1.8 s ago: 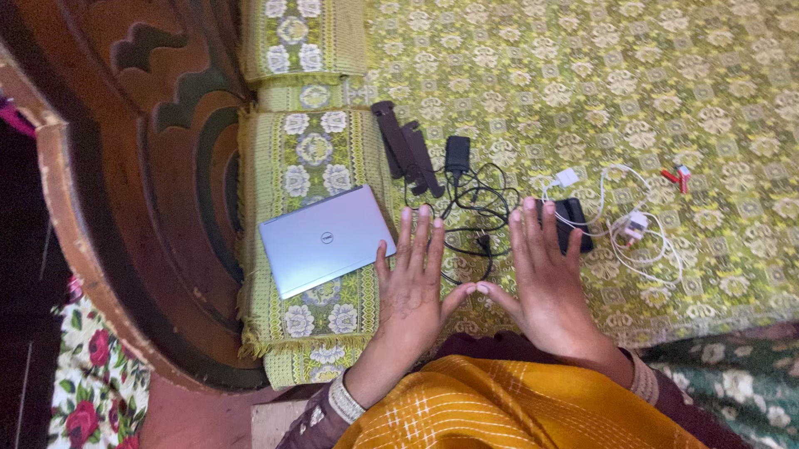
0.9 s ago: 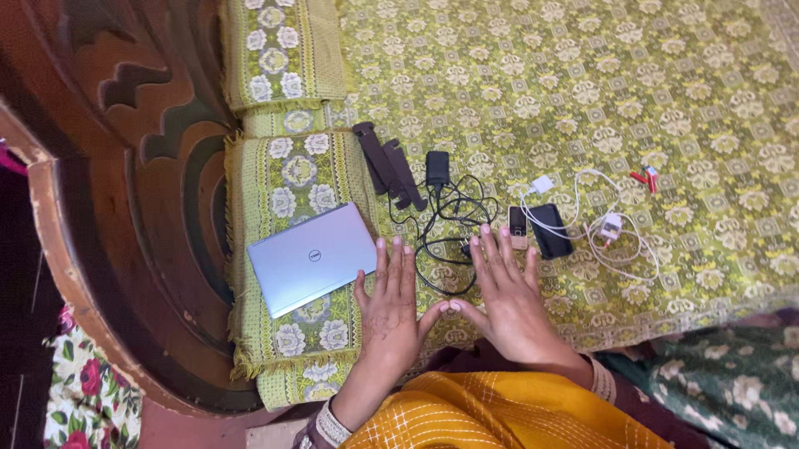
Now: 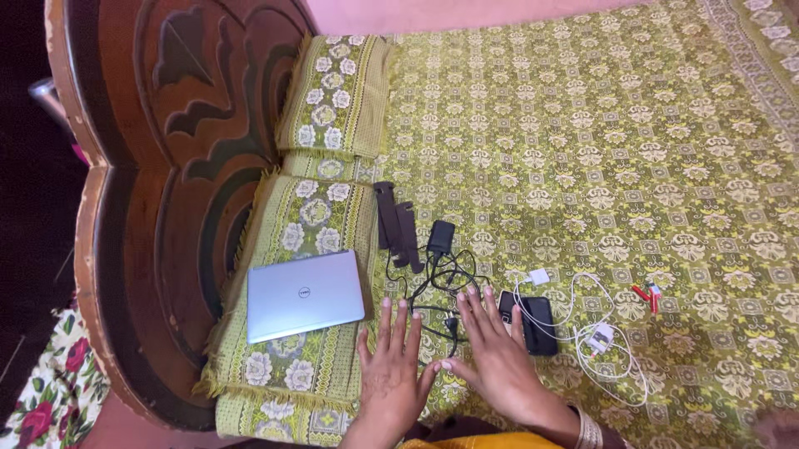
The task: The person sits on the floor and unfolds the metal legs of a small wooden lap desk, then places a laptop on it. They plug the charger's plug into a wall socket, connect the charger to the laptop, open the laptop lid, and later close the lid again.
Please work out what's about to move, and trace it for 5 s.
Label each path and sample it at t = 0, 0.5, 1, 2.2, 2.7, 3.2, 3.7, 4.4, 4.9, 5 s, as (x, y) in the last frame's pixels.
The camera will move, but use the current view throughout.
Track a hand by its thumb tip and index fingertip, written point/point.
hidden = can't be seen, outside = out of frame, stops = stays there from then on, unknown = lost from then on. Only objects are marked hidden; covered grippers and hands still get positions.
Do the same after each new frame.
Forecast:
long black stand crossbar: (390, 220) (390, 220) (390, 220) (390, 220) (390, 220) (390, 220) (398, 219) (424, 216) (445, 201) (448, 194)
black notched stand leg: (382, 232) (382, 232) (382, 232) (382, 232) (382, 232) (382, 232) (382, 232) (391, 232) (405, 245) (404, 243)
left hand: (440, 364)/(416, 309) (450, 364)/(426, 315) (457, 362)/(427, 306) (433, 387)/(435, 377) (289, 336)/(289, 332) (316, 302)/(318, 297) (398, 263)/(396, 254) (413, 274)/(403, 260) (413, 285)/(408, 282) (410, 280)/(406, 279)
right hand: (443, 366)/(462, 296) (451, 364)/(465, 286) (460, 361)/(472, 287) (442, 396)/(432, 366) (389, 345)/(393, 332) (418, 263)/(419, 262) (409, 272)/(425, 256) (441, 268)/(447, 260) (451, 258)/(468, 246) (458, 247)/(481, 240)

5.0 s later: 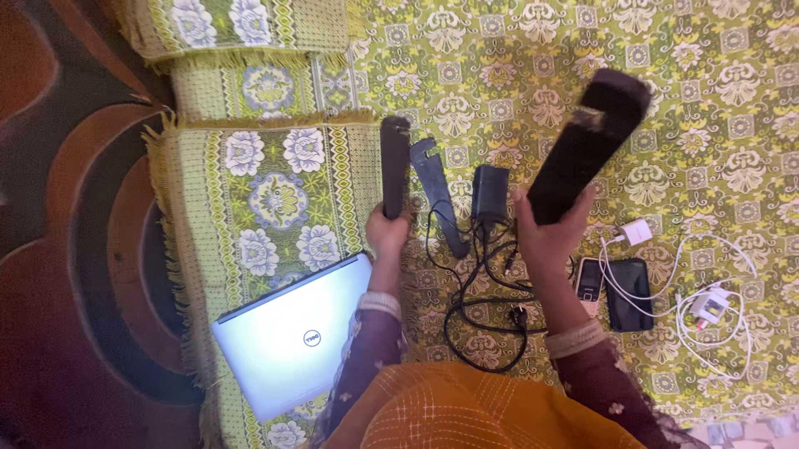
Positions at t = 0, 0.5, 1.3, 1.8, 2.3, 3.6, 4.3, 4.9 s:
long black stand crossbar: (584, 147) (518, 261) outside outside outside outside outside outside
black notched stand leg: (395, 168) (378, 285) outside outside outside outside outside outside
left hand: (406, 214)/(396, 208) (422, 336)/(410, 332) outside outside outside outside outside outside
right hand: (520, 194)/(569, 180) (478, 293)/(502, 266) outside outside outside outside outside outside

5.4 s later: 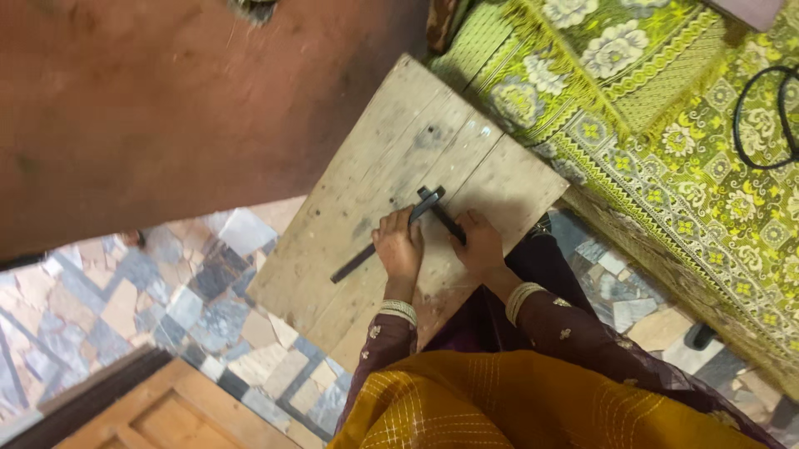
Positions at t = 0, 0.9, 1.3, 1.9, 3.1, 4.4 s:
long black stand crossbar: (385, 238) (454, 277) stops
black notched stand leg: (443, 217) (457, 216) (462, 211) stops
black notched stand leg: outside outside outside outside outside (644, 318)
left hand: (417, 221)/(412, 206) (483, 255)/(477, 234) (649, 379)/(653, 367) outside outside (607, 340)/(626, 322)
right hand: (450, 236)/(457, 222) (508, 292)/(518, 279) (668, 390)/(674, 380) outside outside (651, 380)/(644, 369)

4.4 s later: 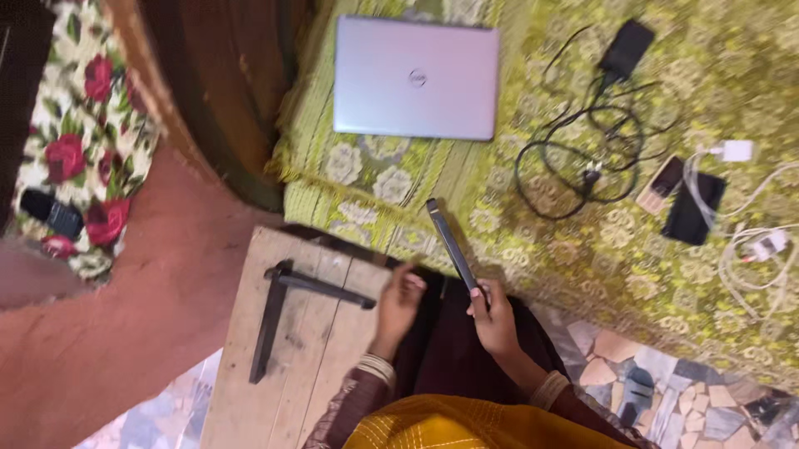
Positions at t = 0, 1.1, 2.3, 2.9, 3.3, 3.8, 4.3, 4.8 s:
long black stand crossbar: (268, 324) (222, 305) (214, 300) (207, 306) (213, 306) (219, 274) stops
black notched stand leg: (453, 249) (267, 345) (243, 356) (242, 358) (236, 360) (201, 343) stops
small wooden table: (300, 355) (300, 355) (300, 355) (300, 355) (300, 355) (300, 355) (305, 313) (295, 305)
left hand: (416, 285)/(417, 264) (232, 364)/(225, 354) (240, 362)/(232, 355) (242, 367)/(234, 364) (251, 367)/(244, 365) (289, 367)/(281, 374) (343, 371)/(302, 378) (337, 386)/(303, 364)
right hand: (473, 291)/(475, 285) (318, 352)/(319, 342) (299, 374)/(299, 351) (308, 369)/(301, 355) (305, 370)/(298, 354) (295, 294)/(292, 285) (364, 225)/(376, 219) (375, 220)/(385, 214)

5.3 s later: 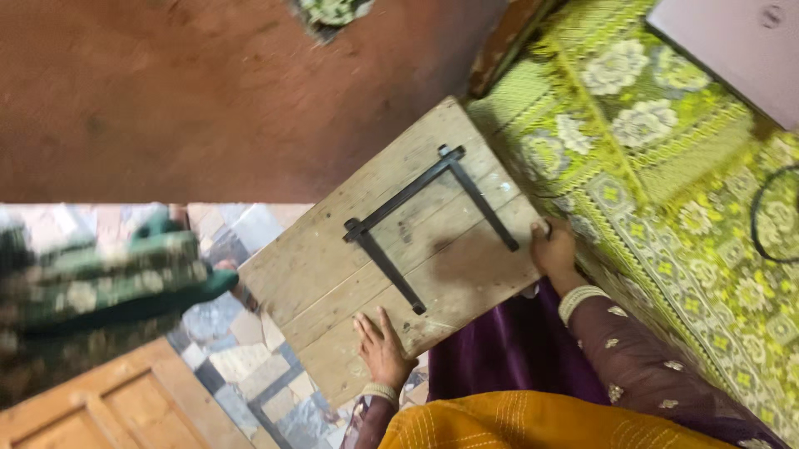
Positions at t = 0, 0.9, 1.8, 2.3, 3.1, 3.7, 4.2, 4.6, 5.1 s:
silver Dell laptop: (743, 44) (743, 44) (743, 44) (743, 44) outside outside outside outside outside
long black stand crossbar: (404, 195) (361, 215) (401, 202) stops
black notched stand leg: (479, 200) (436, 202) (476, 204) stops
black notched stand leg: (386, 267) (355, 280) (365, 261) stops
small wooden table: (399, 252) (371, 263) stops
left hand: (408, 351)/(377, 308) (396, 305)/(377, 305) (528, 291)/(514, 239) (650, 179)/(649, 154) (774, 79)/(715, 58) outside (580, 351)/(554, 330) (390, 400)/(368, 380) (346, 436)/(335, 416)
right hand: (535, 226)/(546, 217) (473, 249)/(471, 233) (618, 374)/(638, 356) (793, 256)/(783, 251) outside outside outside (651, 356)/(703, 303) (521, 387)/(532, 349)

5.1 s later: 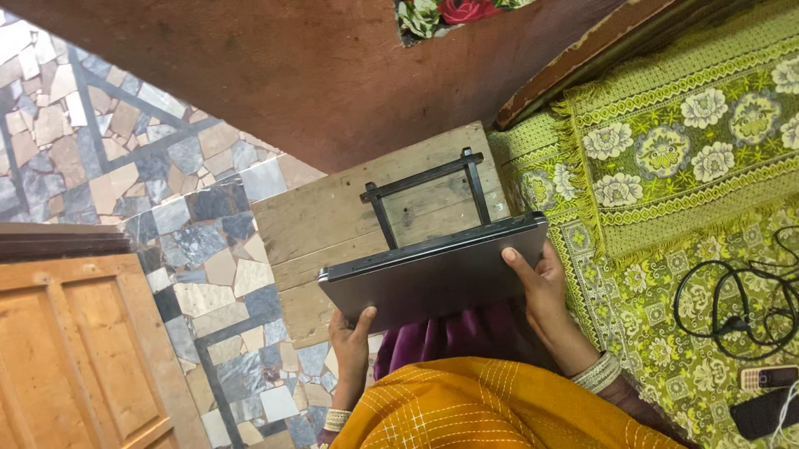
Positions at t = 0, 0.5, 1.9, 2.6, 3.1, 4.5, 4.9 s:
silver Dell laptop: (437, 277) (442, 237) (441, 172) (432, 190) (442, 157) stops
black laptop charger with cable: (737, 312) (737, 312) (737, 312) (737, 312) (737, 312) (737, 312) (714, 205)
left hand: (372, 309)/(363, 297) (390, 262)/(383, 260) (393, 209)/(381, 216) (396, 235)/(376, 235) (456, 219)/(449, 189) (728, 302)/(732, 296) (693, 300)/(701, 293)
right hand: (508, 252)/(516, 235) (493, 211)/(498, 208) (477, 165)/(487, 154) (484, 212)/(502, 189) (544, 282)/(555, 275) outside outside/(791, 208)

